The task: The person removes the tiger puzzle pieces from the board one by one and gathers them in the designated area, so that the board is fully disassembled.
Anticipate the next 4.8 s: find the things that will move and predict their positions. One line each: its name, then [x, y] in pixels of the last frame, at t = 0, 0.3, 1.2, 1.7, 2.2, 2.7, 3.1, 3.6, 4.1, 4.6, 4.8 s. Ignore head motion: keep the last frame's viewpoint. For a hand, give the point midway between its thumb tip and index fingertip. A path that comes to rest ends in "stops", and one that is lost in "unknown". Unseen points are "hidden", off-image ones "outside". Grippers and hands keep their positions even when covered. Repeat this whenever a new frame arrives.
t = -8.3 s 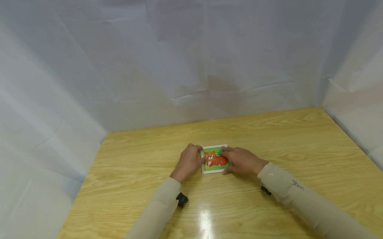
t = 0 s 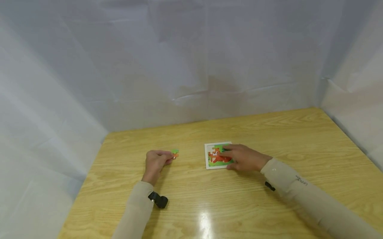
left hand: [168, 153] [168, 154] [183, 152] [197, 152] [204, 153] stops

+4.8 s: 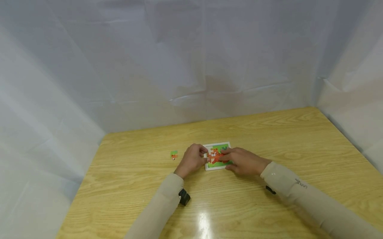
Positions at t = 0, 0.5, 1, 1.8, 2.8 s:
puzzle piece with tiger face: [211, 157] [211, 156] [210, 156] [209, 155] [188, 158]
left hand: [204, 155] [204, 155] [202, 153] [200, 151] [179, 153]

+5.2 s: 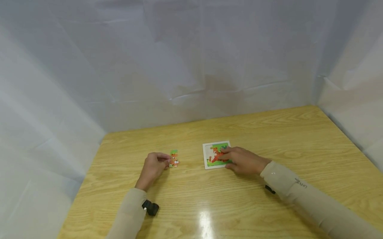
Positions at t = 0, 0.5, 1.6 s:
left hand: [167, 159] [167, 159] [178, 155]

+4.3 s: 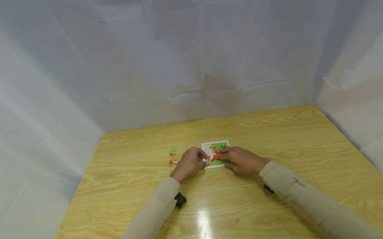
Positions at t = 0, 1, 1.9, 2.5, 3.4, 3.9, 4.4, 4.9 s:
puzzle piece with tiger paws: [210, 161] [210, 160] [206, 160] [187, 161] [172, 170] [172, 173] stops
left hand: [203, 160] [203, 160] [198, 156] [180, 158] [164, 165] [165, 168] stops

